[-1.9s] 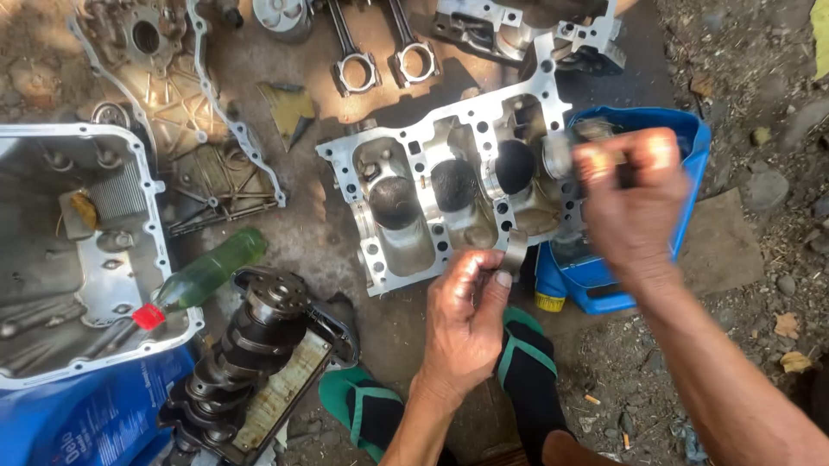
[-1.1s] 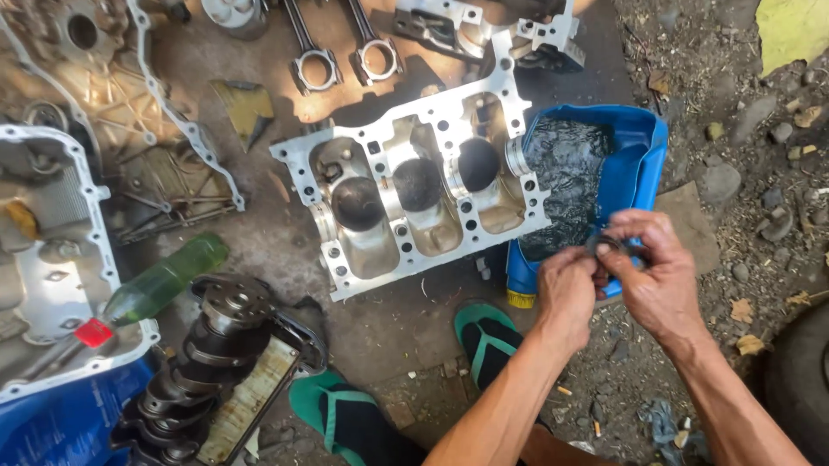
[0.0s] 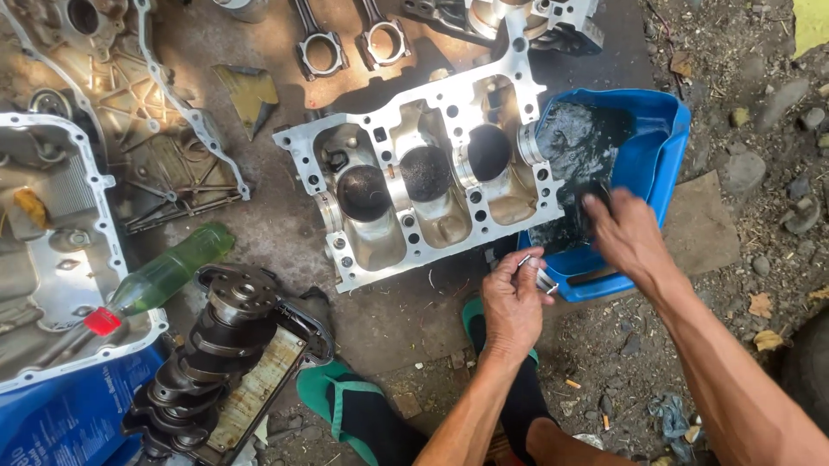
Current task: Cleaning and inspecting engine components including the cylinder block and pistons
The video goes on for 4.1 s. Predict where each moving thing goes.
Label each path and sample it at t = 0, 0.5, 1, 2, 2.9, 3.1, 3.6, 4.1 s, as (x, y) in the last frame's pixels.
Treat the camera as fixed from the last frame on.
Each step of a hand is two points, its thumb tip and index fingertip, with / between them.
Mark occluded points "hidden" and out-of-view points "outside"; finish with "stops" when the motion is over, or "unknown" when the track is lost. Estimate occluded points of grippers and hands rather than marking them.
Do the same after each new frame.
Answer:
dark folded sandpaper piece: (591, 202) (594, 228) (583, 251) hidden (359, 151) (343, 173) (304, 138) (261, 175)
curved metal bearing shells: (539, 274) (558, 256) (564, 263) (542, 266) (316, 200) (312, 198) (277, 239) (285, 229)
left hand: (532, 260)/(543, 249) (551, 261)/(559, 232) (566, 276)/(562, 234) (537, 276)/(550, 260) (338, 216)/(327, 212) (326, 210)/(323, 216) (285, 243)/(294, 243) (293, 236)/(293, 235)
right hand: (582, 199)/(593, 226) (591, 225)/(595, 224) (565, 253)/(584, 255) (564, 216)/(563, 201) (340, 144)/(355, 161) (338, 167)/(357, 174) (300, 140)/(329, 137) (259, 168)/(284, 175)

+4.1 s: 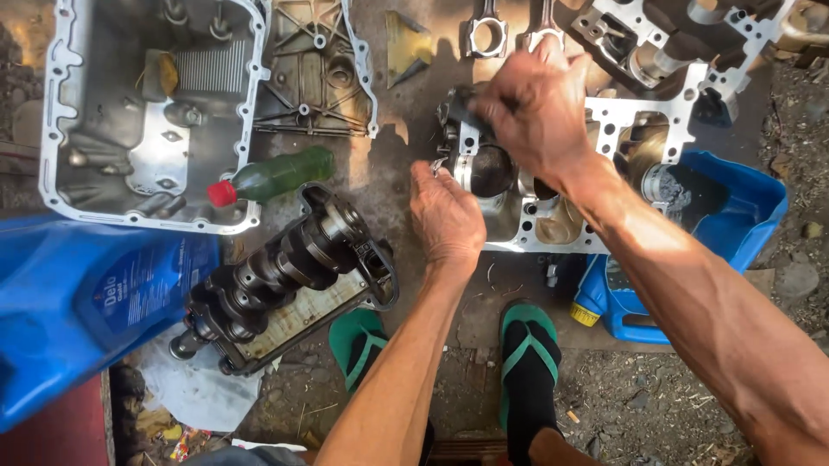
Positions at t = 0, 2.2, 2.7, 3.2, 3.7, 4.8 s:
dark folded sandpaper piece: (466, 106) (445, 202) (594, 257) (711, 225) hidden (689, 234)
curved metal bearing shells: (438, 167) (421, 132) (494, 176) (579, 189) hidden hidden
left hand: (444, 177)/(442, 176) (452, 137)/(439, 133) (494, 181)/(500, 180) (579, 184)/(594, 180) (547, 171)/(552, 163) (723, 224)/(727, 233)
right hand: (466, 99)/(489, 114) (467, 207)/(472, 223) (609, 245)/(613, 256) (694, 251)/(698, 233) (590, 202)/(604, 180) (677, 250)/(688, 244)

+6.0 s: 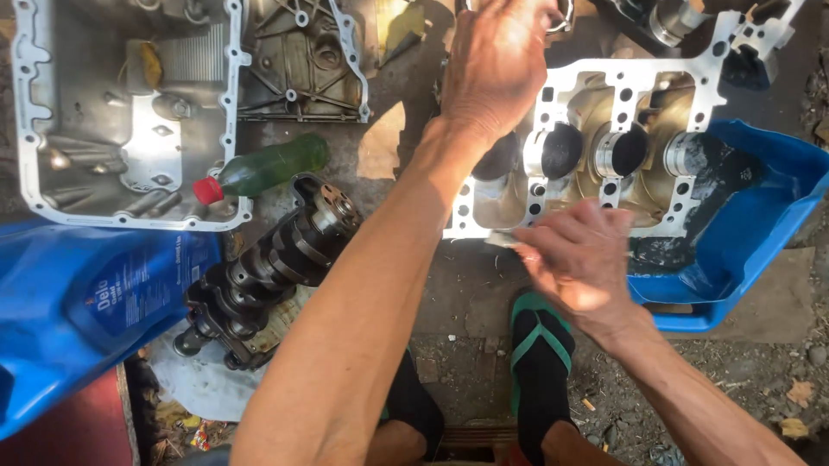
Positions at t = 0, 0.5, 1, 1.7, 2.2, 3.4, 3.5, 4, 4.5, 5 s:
dark folded sandpaper piece: (505, 238) (668, 236) (595, 246) (698, 233) (728, 178) (680, 232) (688, 229) (708, 196) (731, 263) (789, 237)
curved metal bearing shells: hidden (440, 294) (466, 291) (514, 281) (546, 274) hidden hidden (581, 306) (686, 274) (713, 303)
left hand: (545, 9)/outside (440, 261)/(437, 264) (465, 248)/(462, 260) (549, 244)/(547, 255) (535, 262)/(532, 266) (592, 251)/(591, 256) (566, 269)/(566, 269) (587, 300)/(595, 292) (685, 279)/(701, 256) (698, 303)/(716, 294)
right hand: (520, 240)/(517, 224) (680, 244)/(686, 239) (601, 246)/(600, 249) (717, 243)/(723, 222) (697, 175)/(747, 172) (671, 247)/(673, 225) (691, 243)/(687, 218) (686, 205)/(711, 181) (737, 272)/(754, 243) (788, 245)/(815, 237)

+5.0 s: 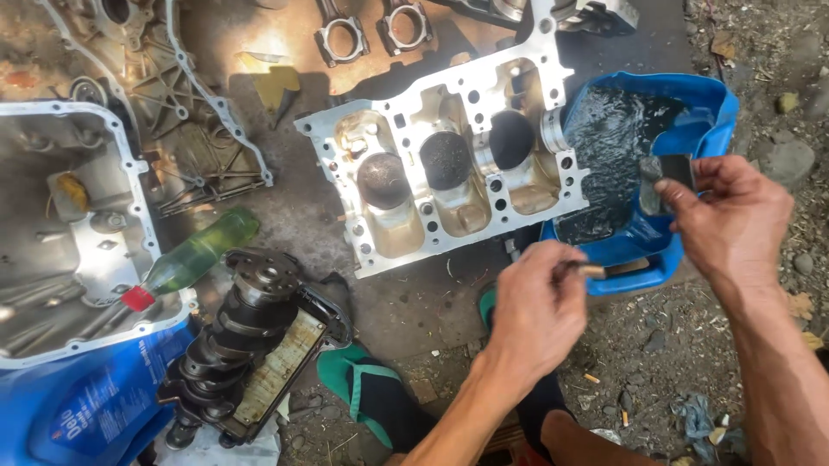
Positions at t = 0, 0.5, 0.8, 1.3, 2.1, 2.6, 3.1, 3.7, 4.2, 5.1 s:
dark folded sandpaper piece: (666, 181) (402, 162) (402, 171) (383, 177) (394, 170) (377, 178) (381, 182) (401, 168) (391, 177) (373, 191)
curved metal bearing shells: (583, 271) hidden hidden hidden hidden hidden hidden hidden hidden (318, 113)
left hand: (571, 274)/(583, 262) (377, 176)/(371, 155) (387, 164)/(367, 94) (332, 81)/(301, 96) (321, 87)/(292, 83) (323, 89)/(302, 95) (321, 90)/(301, 99) (318, 90)/(295, 98) (324, 85)/(302, 96) (328, 83)/(304, 91)
right hand: (668, 190)/(686, 176) (409, 165)/(410, 159) (412, 172)/(419, 154) (369, 167)/(367, 90) (387, 172)/(372, 97) (366, 178)/(366, 100) (376, 189)/(360, 93) (397, 161)/(409, 145) (390, 184)/(397, 170) (396, 216)/(378, 210)

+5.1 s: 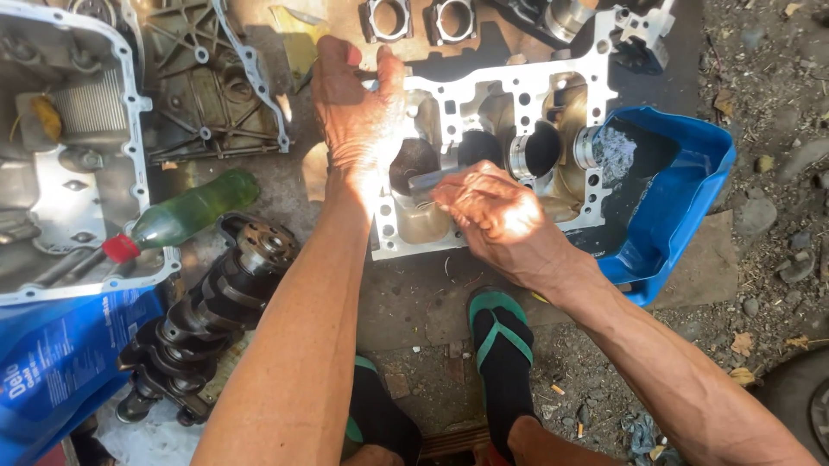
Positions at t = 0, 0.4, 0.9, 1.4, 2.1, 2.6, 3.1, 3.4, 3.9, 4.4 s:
dark folded sandpaper piece: (434, 180) (444, 179) (434, 173) (443, 183) (438, 177) (469, 158) (562, 153) (618, 149) (622, 149) (613, 171)
right hand: (452, 210)/(438, 201) (440, 214)/(439, 184) (427, 224)/(433, 183) (453, 207)/(450, 196) (434, 203)/(436, 173) (487, 162)/(476, 148) (600, 177)/(580, 162) (630, 171)/(632, 155) (612, 170)/(612, 149) (619, 187)/(621, 169)

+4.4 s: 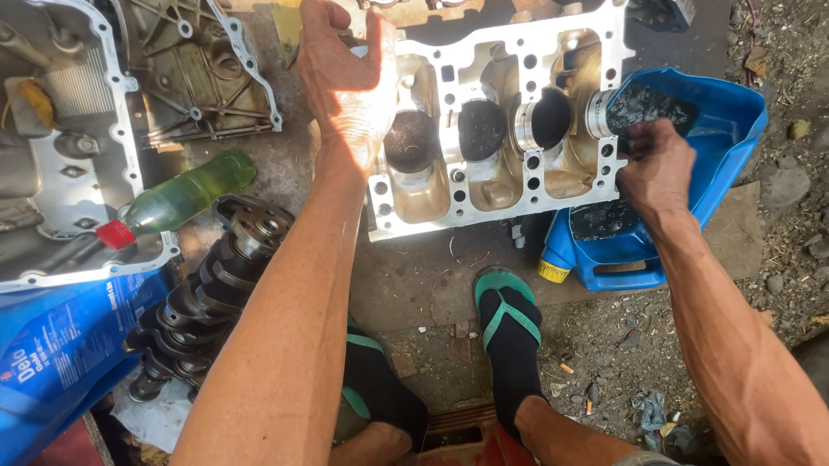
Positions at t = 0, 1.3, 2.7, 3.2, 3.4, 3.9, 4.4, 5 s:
dark folded sandpaper piece: (630, 141) (438, 121) (431, 131) (472, 96) hidden hidden hidden hidden
left hand: (377, 15)/(349, 25) (370, 13)/(348, 14) (376, 14)/(354, 17) (384, 20)/(367, 24) (383, 22)/(366, 28) (379, 23)/(356, 22) (391, 11)/(374, 20) (387, 5)/(363, 14)
right hand: (636, 158)/(638, 138) (445, 118)/(425, 27) (402, 157)/(417, 7) (480, 58)/(476, 51) (500, 89)/(495, 65) (439, 140)/(492, 91) (440, 117)/(460, 103) (447, 126)/(459, 104)

